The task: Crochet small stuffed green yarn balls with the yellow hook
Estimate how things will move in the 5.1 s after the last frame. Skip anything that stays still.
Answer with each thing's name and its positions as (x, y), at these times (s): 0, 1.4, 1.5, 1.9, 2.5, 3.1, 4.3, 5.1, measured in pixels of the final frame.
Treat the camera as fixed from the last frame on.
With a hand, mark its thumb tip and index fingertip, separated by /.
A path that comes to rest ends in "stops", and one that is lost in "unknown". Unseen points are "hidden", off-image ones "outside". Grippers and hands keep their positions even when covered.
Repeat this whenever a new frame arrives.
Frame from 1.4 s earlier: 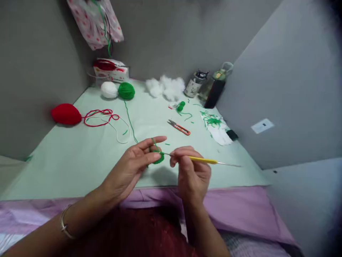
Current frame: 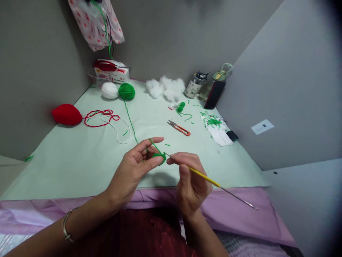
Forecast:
yellow crochet hook: (203, 176) (193, 188) (173, 196) (199, 165) (195, 160) (199, 149) (185, 202) (198, 164)
left hand: (165, 155)/(163, 139) (165, 159)/(159, 132) (166, 159)/(163, 136) (167, 158)/(166, 137) (169, 159)/(171, 144) (165, 159)/(167, 144) (160, 160)/(170, 148) (166, 160)/(168, 142)
right hand: (181, 163)/(173, 160) (170, 169)/(163, 163) (167, 168)/(161, 163) (176, 157)/(168, 155) (177, 155)/(171, 156) (188, 148)/(181, 151) (167, 173)/(160, 165) (176, 158)/(168, 158)

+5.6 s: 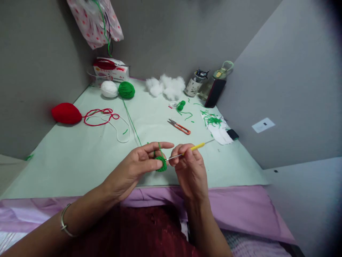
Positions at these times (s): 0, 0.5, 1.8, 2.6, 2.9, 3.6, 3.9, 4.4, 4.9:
yellow crochet hook: (194, 148) (198, 153) (183, 184) (197, 151) (198, 147) (197, 147) (203, 157) (204, 156) (203, 163)
small green crochet piece: (161, 164) (164, 160) (161, 163) (161, 159) (160, 163) (162, 159) (159, 157) stops
left hand: (166, 161)/(172, 146) (165, 156)/(170, 144) (166, 153)/(169, 141) (165, 158)/(167, 136) (163, 158)/(170, 139) (166, 160)/(168, 141) (165, 158)/(166, 139) (164, 154)/(168, 137) (164, 152)/(170, 144)
right hand: (186, 148)/(178, 154) (184, 150)/(176, 151) (168, 163)/(162, 157) (181, 150)/(174, 152) (187, 147)/(178, 150) (186, 146)/(177, 150) (184, 154)/(175, 155) (185, 152)/(177, 154) (180, 156)/(174, 152)

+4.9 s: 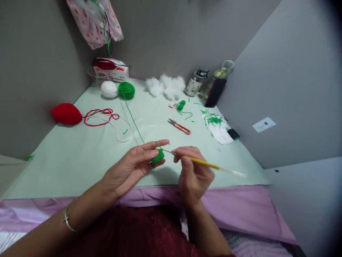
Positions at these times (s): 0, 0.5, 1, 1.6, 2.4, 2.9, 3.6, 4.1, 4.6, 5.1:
yellow crochet hook: (203, 163) (195, 147) (201, 161) (172, 194) (194, 144) (198, 158) (195, 144) (181, 190) (191, 168) (193, 157)
small green crochet piece: (158, 156) (162, 161) (158, 157) (161, 158) (158, 160) (167, 158) (159, 159) (159, 157) (158, 156) (163, 160)
left hand: (164, 152)/(170, 144) (164, 159)/(167, 140) (159, 158)/(165, 139) (166, 158)/(163, 135) (164, 157)/(168, 135) (167, 156)/(170, 139) (164, 158)/(165, 136) (163, 154)/(161, 134) (165, 153)/(162, 133) (166, 156)/(167, 137)
right hand: (180, 156)/(174, 152) (184, 147)/(177, 151) (178, 159)/(170, 159) (167, 167)/(157, 164) (182, 144)/(175, 149) (177, 151)/(171, 150) (184, 144)/(176, 149) (166, 165)/(159, 160) (166, 160)/(162, 153) (173, 152)/(168, 152)

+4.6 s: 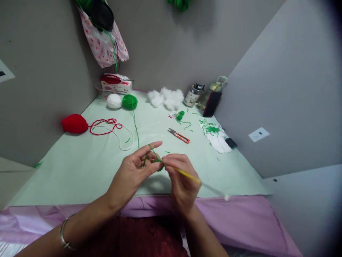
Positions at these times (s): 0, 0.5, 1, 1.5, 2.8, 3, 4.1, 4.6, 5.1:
yellow crochet hook: (188, 176) (190, 165) (190, 164) (193, 160) (189, 169) (192, 160) (192, 166) (193, 165) (192, 155)
small green crochet piece: (159, 164) (163, 168) (163, 168) (163, 168) (163, 170) (163, 168) stops
left hand: (164, 161)/(162, 143) (165, 164)/(167, 147) (166, 166)/(164, 144) (167, 166)/(167, 148) (168, 171)/(164, 142) (164, 166)/(163, 143) (166, 166)/(166, 148) (165, 164)/(167, 150) (166, 170)/(167, 148)
right hand: (166, 168)/(162, 162) (172, 161)/(167, 161) (172, 160)/(167, 161) (178, 158)/(173, 159) (170, 165)/(165, 165) (179, 157)/(173, 159) (172, 162)/(165, 163) (177, 160)/(171, 161) (182, 154)/(174, 160)

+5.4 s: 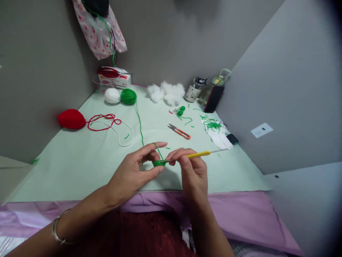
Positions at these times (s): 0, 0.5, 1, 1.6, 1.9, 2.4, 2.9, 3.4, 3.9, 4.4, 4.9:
yellow crochet hook: (197, 155) (172, 195) (199, 159) (196, 170) (197, 155) (188, 194) (198, 166) (207, 165) (197, 151) (178, 195) (199, 165)
left hand: (165, 165)/(167, 144) (166, 161)/(165, 139) (169, 164)/(168, 140) (170, 169)/(171, 144) (167, 163)/(169, 144) (164, 163)/(163, 140) (168, 164)/(171, 147) (164, 158)/(169, 147) (169, 166)/(169, 144) (168, 161)/(166, 140) (166, 162)/(172, 149)
right hand: (181, 155)/(173, 160) (164, 169)/(155, 164) (183, 156)/(175, 160) (177, 161)/(169, 161) (185, 153)/(176, 156) (169, 171)/(160, 165) (180, 160)/(173, 161) (186, 159)/(179, 158) (187, 150)/(179, 156) (168, 171)/(159, 165) (180, 159)/(173, 158)

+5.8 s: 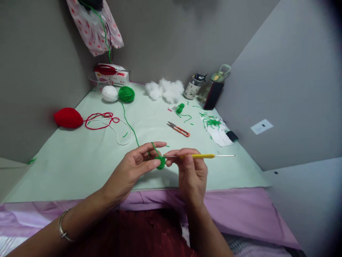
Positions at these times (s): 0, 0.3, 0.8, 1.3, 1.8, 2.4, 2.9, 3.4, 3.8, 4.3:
yellow crochet hook: (201, 156) (205, 168) (195, 156) (195, 152) (199, 153) (172, 196) (201, 163) (198, 163) (199, 156) (196, 154)
small green crochet piece: (161, 163) (162, 163) (164, 164) (163, 164) (162, 165) (162, 164) (165, 166) (165, 169) (159, 171) (162, 168)
left hand: (162, 158)/(165, 144) (163, 159)/(166, 139) (165, 164)/(157, 131) (165, 161)/(160, 134) (166, 162)/(160, 134) (168, 165)/(159, 134) (168, 163)/(164, 135) (170, 167)/(171, 141) (164, 169)/(170, 144) (166, 166)/(171, 144)
right hand: (187, 155)/(177, 155) (187, 162)/(178, 159) (184, 153)/(176, 155) (186, 149)/(178, 153) (185, 153)/(175, 158) (165, 172)/(155, 169) (183, 159)/(175, 161) (182, 160)/(173, 162) (186, 156)/(178, 160) (187, 153)/(179, 159)

